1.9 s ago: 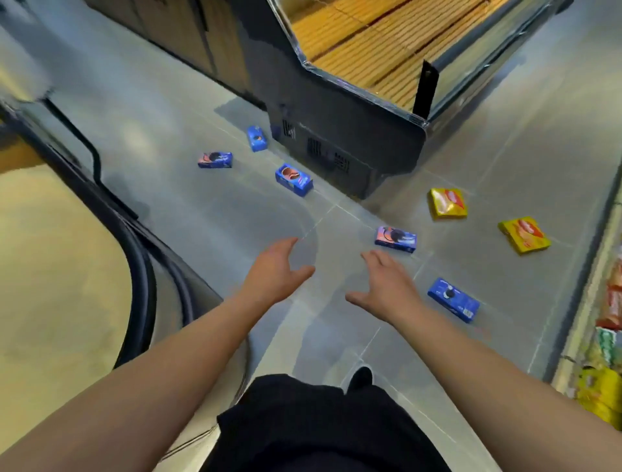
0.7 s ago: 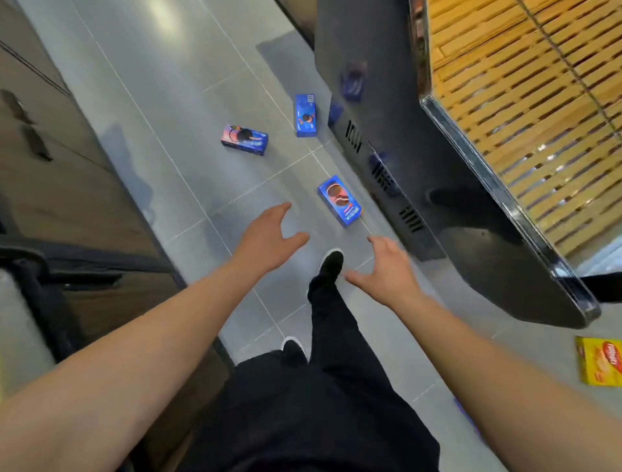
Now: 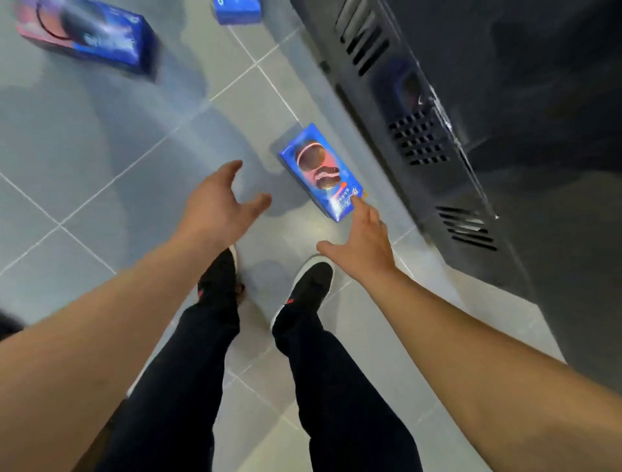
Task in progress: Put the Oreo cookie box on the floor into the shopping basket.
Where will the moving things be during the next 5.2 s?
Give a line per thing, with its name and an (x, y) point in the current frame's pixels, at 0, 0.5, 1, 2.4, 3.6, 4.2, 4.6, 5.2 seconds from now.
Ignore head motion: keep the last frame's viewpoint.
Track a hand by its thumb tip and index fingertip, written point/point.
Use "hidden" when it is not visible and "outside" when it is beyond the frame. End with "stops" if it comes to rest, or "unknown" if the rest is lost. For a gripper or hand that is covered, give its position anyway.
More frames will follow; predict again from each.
blue Oreo soft cake box: (322, 172) (324, 172) (324, 262) hidden outside outside outside outside
left hand: (267, 195)/(238, 160) (312, 170)/(296, 152) (271, 259)/(203, 176) unknown
right hand: (318, 244)/(354, 198) (333, 195)/(370, 191) (357, 293)/(426, 240) unknown

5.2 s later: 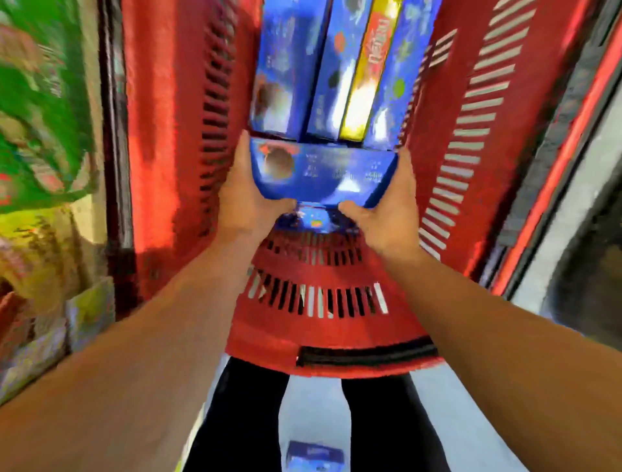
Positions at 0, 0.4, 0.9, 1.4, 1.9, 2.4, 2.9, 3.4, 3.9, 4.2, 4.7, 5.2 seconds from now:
blue Oreo soft cake box: (321, 175) (323, 169) (331, 190) stops
left hand: (297, 202)/(245, 136) (305, 191)/(253, 136) outside/(381, 285) unknown
right hand: (342, 204)/(399, 158) (339, 197)/(395, 149) outside unknown

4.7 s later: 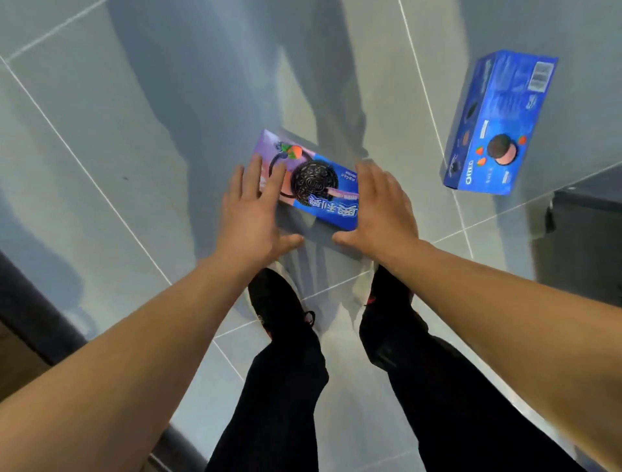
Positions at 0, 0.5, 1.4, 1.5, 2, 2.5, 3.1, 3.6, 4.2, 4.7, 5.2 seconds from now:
pink, purple and blue Oreo box: (311, 182) (311, 190) hidden hidden hidden hidden outside outside outside outside outside
left hand: (299, 239)/(280, 162) (295, 218)/(288, 157) unknown
right hand: (331, 237)/(361, 163) (349, 230)/(347, 162) unknown

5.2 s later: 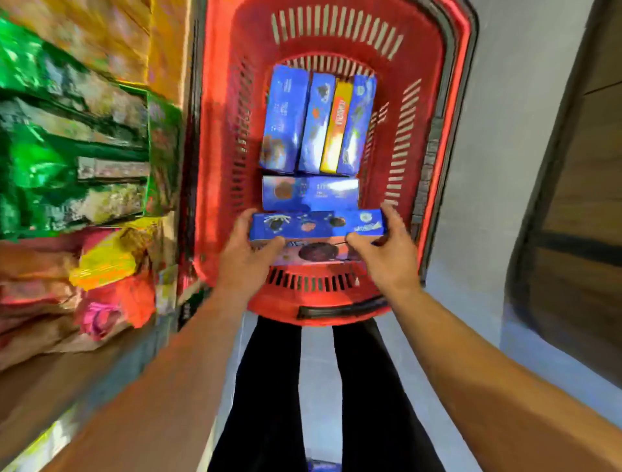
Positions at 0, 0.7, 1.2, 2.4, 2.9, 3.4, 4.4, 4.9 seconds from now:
pink, purple and blue Oreo box: (317, 236) (305, 222) (325, 262) hidden hidden hidden hidden hidden
left hand: (281, 243)/(262, 214) (291, 231)/(266, 206) (306, 287)/(299, 230) outside outside outside outside outside
right hand: (348, 236)/(379, 205) (326, 238)/(348, 208) (345, 297)/(365, 256) outside outside outside outside outside

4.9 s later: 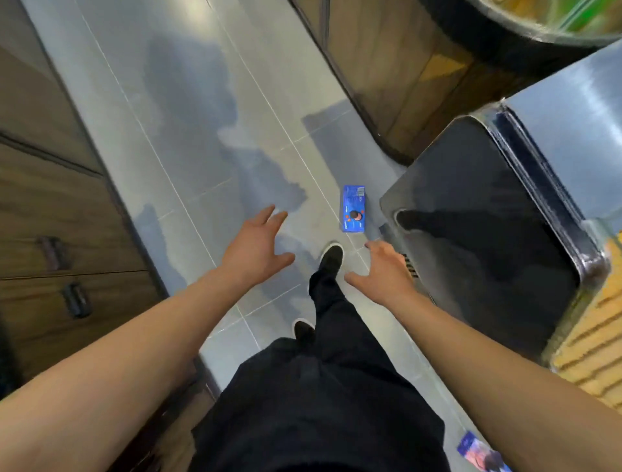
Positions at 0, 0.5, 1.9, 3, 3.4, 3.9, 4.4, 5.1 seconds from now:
blue strawberry Oreo box: (353, 208) (353, 208) (326, 207) (356, 273) outside outside outside outside
left hand: (293, 256)/(282, 211) (314, 169)/(316, 138) (311, 203)/(329, 192) (329, 246)/(364, 258) outside outside outside outside
right hand: (346, 274)/(368, 244) (336, 200)/(358, 190) (325, 225)/(343, 208) (318, 318)/(389, 336) outside outside outside outside

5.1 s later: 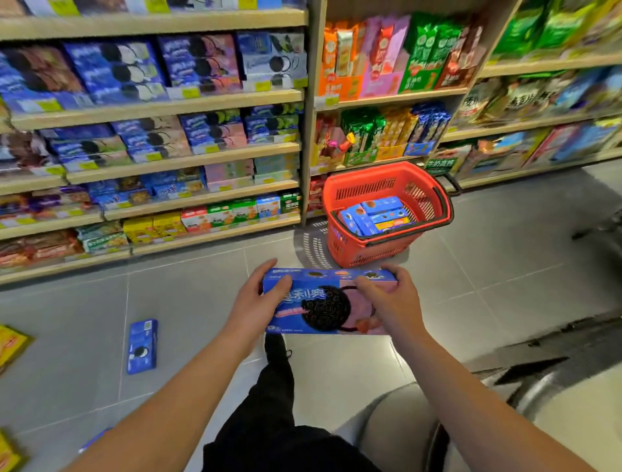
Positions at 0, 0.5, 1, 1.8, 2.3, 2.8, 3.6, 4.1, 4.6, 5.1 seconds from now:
blue strawberry Oreo box: (328, 302) (362, 197) (387, 161) (359, 209) (349, 224) (347, 219) (347, 219) hidden hidden hidden
left hand: (288, 277)/(279, 258) (342, 178)/(341, 169) (377, 145)/(369, 145) (355, 199)/(359, 196) (343, 215)/(347, 211) (365, 181)/(360, 181) (256, 178)/(231, 180) (105, 348)/(56, 367) (38, 367)/outside (44, 329)/(6, 355)
right hand: (352, 278)/(375, 266) (388, 195)/(406, 195) (402, 163)/(413, 173) (364, 219)/(374, 224) (348, 229)/(360, 235) (363, 202)/(375, 208) (281, 196)/(268, 173) (158, 306)/(124, 283) (82, 310)/(45, 302) (70, 300)/(45, 300)

